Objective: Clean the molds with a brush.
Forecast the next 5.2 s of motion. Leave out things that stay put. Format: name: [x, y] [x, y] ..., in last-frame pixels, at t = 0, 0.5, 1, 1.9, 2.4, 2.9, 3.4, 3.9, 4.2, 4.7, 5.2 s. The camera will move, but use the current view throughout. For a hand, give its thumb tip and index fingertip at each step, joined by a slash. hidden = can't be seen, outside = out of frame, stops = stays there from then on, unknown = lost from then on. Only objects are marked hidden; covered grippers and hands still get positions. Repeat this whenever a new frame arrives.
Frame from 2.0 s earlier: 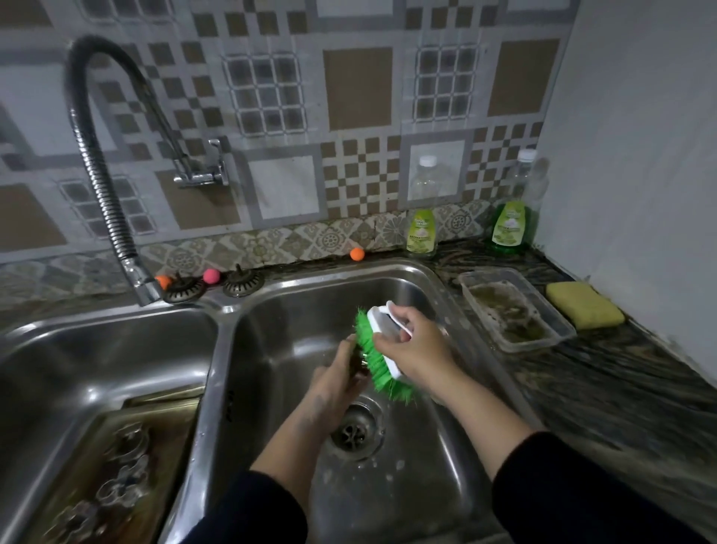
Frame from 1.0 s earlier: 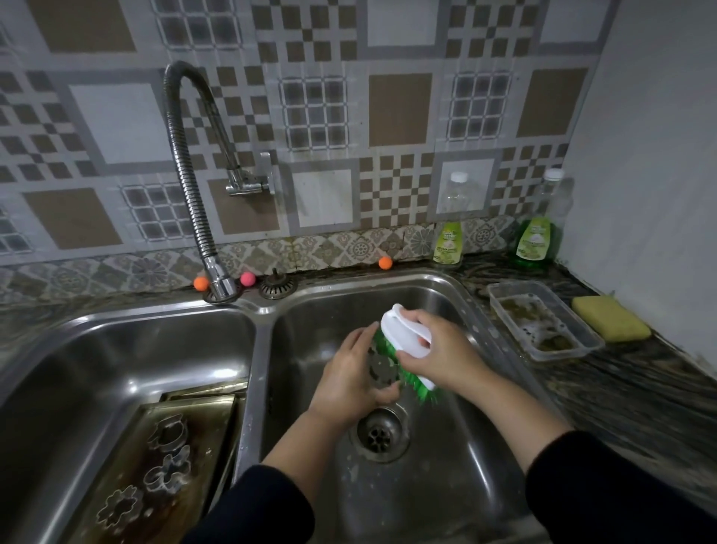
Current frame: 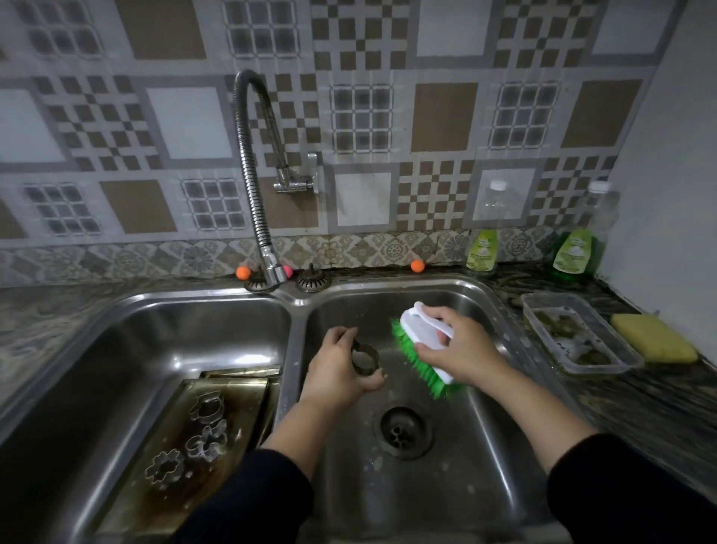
white scrub brush with green bristles: [425, 348] [405, 376] [429, 382] [546, 337] [539, 335] [470, 363] [435, 359] [427, 357] [431, 360] [433, 385] [500, 409]
duck-shaped metal mold: [362, 359] hidden hidden hidden hidden hidden [189, 485] stops
small rounded metal mold: hidden hidden hidden [446, 360] [450, 369] [444, 364] [408, 368] [408, 363] [403, 359] [399, 367] [465, 386]
left hand: [384, 370]/[357, 326] [221, 471]/[171, 452] [262, 398]/[249, 394] [454, 374]/[449, 361] [465, 381]/[450, 360] [461, 385]/[447, 347] [425, 381]/[406, 342] [411, 355]/[422, 352] [398, 351]/[416, 357] [406, 358]/[419, 353] [477, 390]/[456, 359]
right hand: [415, 347]/[418, 306] [380, 385]/[379, 347] [398, 406]/[399, 347] [543, 326]/[553, 293] [545, 324]/[555, 291] [478, 357]/[476, 314] [434, 361]/[438, 319] [425, 356]/[433, 315] [425, 358]/[432, 317] [418, 393]/[423, 342] [495, 434]/[492, 372]

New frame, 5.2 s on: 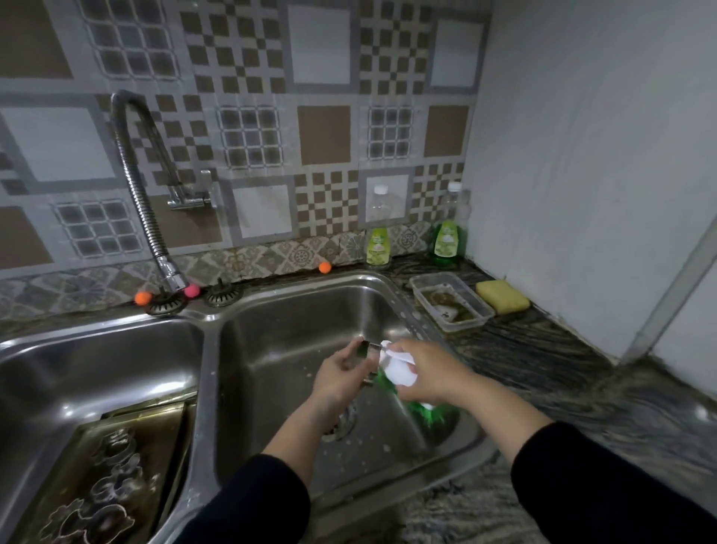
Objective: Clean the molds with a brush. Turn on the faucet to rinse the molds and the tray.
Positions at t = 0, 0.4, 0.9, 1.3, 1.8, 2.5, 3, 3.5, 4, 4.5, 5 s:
white scrub brush with green bristles: [407, 377] [491, 362] [501, 351] stops
small rounded metal mold: [369, 357] [416, 381] [364, 405] [181, 460] [80, 478] hidden hidden hidden [86, 483] [87, 479] [112, 414]
flexible chrome faucet spout: [131, 179] [131, 179] [131, 179] [131, 179] [131, 179] [135, 184] [86, 171] [88, 188] [107, 197] stops
chrome faucet handle: [212, 188] [212, 188] [212, 188] [212, 188] hidden hidden [204, 185] [216, 200] [206, 202] stops
left hand: [377, 357]/[359, 337] [419, 394]/[406, 356] [367, 416]/[357, 376] [202, 463]/[192, 423] [104, 499]/[109, 450] [144, 204]/[108, 162] [87, 247]/[61, 189] [85, 246]/[60, 191] [90, 356]/[97, 321] [108, 483]/[94, 466] [115, 393]/[146, 415]
right hand: [393, 387]/[387, 340] [493, 367]/[497, 323] [433, 372]/[428, 342] [259, 444]/[255, 400] [175, 448]/[185, 395] [228, 306]/[231, 298] [182, 192]/[203, 166] [204, 204]/[199, 200] [133, 377]/[133, 376] [123, 464]/[124, 461] [133, 399]/[131, 411]

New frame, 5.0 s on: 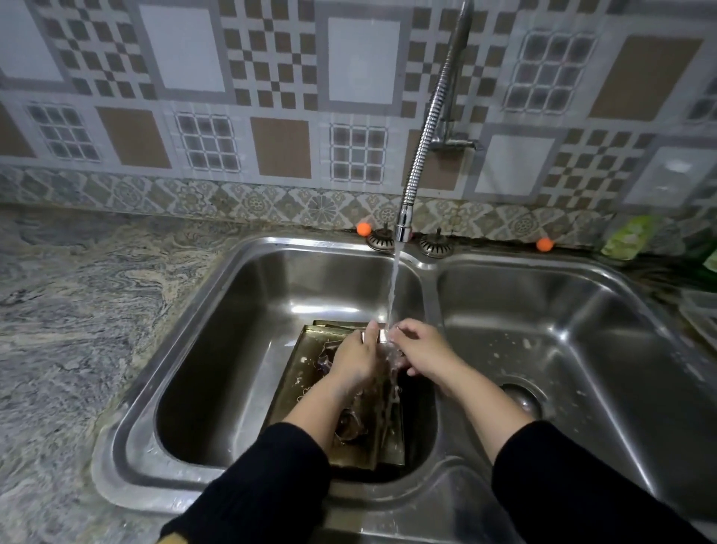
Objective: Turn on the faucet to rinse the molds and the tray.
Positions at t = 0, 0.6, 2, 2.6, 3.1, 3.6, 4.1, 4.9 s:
small rounded metal mold: [381, 338] [385, 342] [533, 359] stops
bear-shaped metal mold: [350, 382] [350, 382] [350, 382] [350, 382] [338, 392] [380, 352] [379, 346] [550, 381]
left hand: [374, 317]/[384, 344] [378, 344]/[390, 338] [463, 345]/[442, 309] [457, 346]/[443, 315] [336, 402]/[328, 375] [370, 328]/[378, 330] [376, 331]/[379, 322] [538, 385]/[538, 377]
right hand: [387, 327]/[384, 338] [396, 334]/[395, 338] [519, 369]/[535, 353] [470, 344]/[471, 322] [352, 402]/[328, 377] [383, 344]/[371, 347] [375, 347]/[370, 336] [546, 397]/[542, 391]

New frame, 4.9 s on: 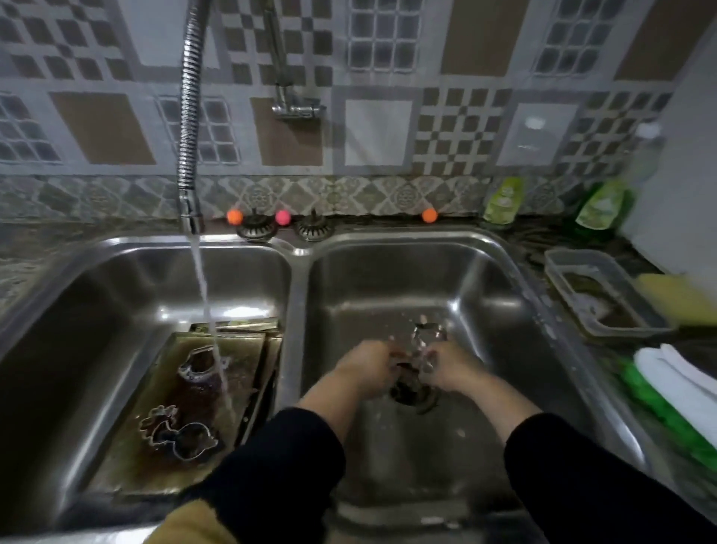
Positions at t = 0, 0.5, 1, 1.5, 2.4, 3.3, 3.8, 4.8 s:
duck-shaped metal mold: [187, 440] [187, 440] [192, 436] [197, 433] [208, 354] [234, 352] [352, 328] [439, 350]
bear-shaped metal mold: [416, 361] [450, 363] [453, 369] [455, 374] stops
left hand: [403, 367]/[409, 357] [428, 377]/[435, 376] [331, 331]/[345, 324] [182, 445]/[203, 405] [214, 362]/[229, 346] [216, 350]/[235, 332] [325, 326]/[334, 314] [410, 372]/[413, 366]
right hand: [417, 377]/[417, 370] [457, 369]/[453, 356] [347, 349]/[350, 326] [193, 467]/[202, 419] [228, 326]/[226, 332] [232, 368]/[228, 334] [352, 346]/[353, 316] [441, 358]/[440, 344]

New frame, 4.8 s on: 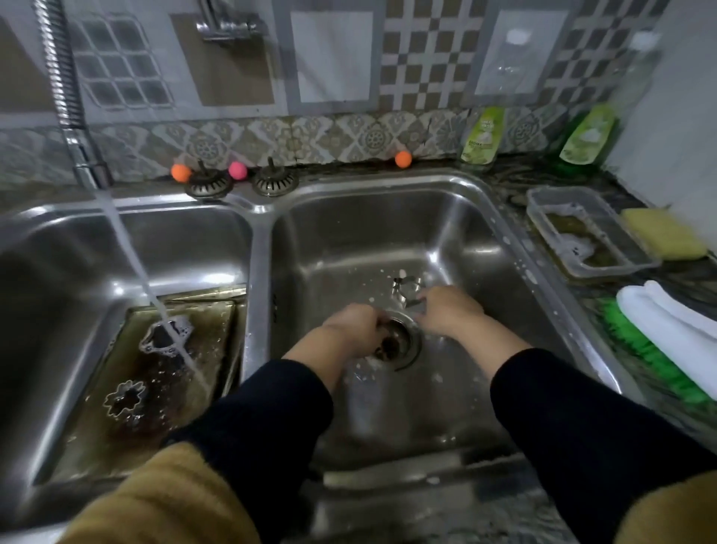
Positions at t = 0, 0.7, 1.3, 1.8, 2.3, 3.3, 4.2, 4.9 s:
duck-shaped metal mold: [416, 305] [440, 311] stops
teapot-shaped metal mold: [166, 335] [166, 335] [164, 346] [195, 328] [192, 326] [434, 282] hidden [417, 295]
flower-shaped metal mold: [125, 399] [125, 399] [125, 399] [125, 399] [125, 399] [125, 399] hidden [156, 381]
left hand: [386, 330]/[390, 323] [143, 403]/[141, 367] [136, 404]/[138, 371] [164, 303]/[191, 306] [174, 330]/[181, 314] [390, 342]/[391, 342] [279, 300]/[295, 291] [153, 395]/[152, 370]
right hand: [418, 313]/[417, 298] [166, 374]/[147, 353] [165, 356]/[150, 336] [183, 302]/[163, 313] [187, 311]/[159, 309] [430, 289]/[425, 275] [300, 286]/[298, 263] [158, 383]/[156, 373]

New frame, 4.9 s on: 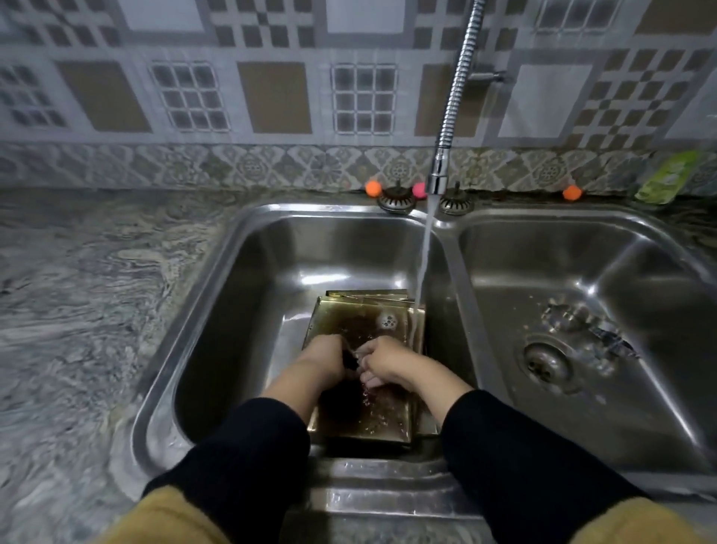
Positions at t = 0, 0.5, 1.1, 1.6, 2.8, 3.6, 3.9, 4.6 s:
flower-shaped metal mold: [356, 361] [405, 334] [419, 330] [446, 302] [587, 325] [581, 332] stops
stained brass-colored tray: [363, 370] [363, 370] [363, 370] [363, 370] [363, 370] [360, 368] [356, 369] [369, 350]
left hand: [359, 373]/[349, 351] [406, 354]/[408, 317] [418, 352]/[416, 321] [442, 317]/[453, 286] [507, 319]/[478, 278] [343, 372]/[330, 345] [351, 377]/[330, 348] [407, 328]/[397, 303]
right hand: [368, 363]/[356, 355] [412, 333]/[407, 324] [428, 326]/[421, 314] [446, 300]/[444, 285] [580, 338]/[572, 316] [393, 365]/[389, 341] [389, 350]/[400, 318] [410, 279]/[410, 283]

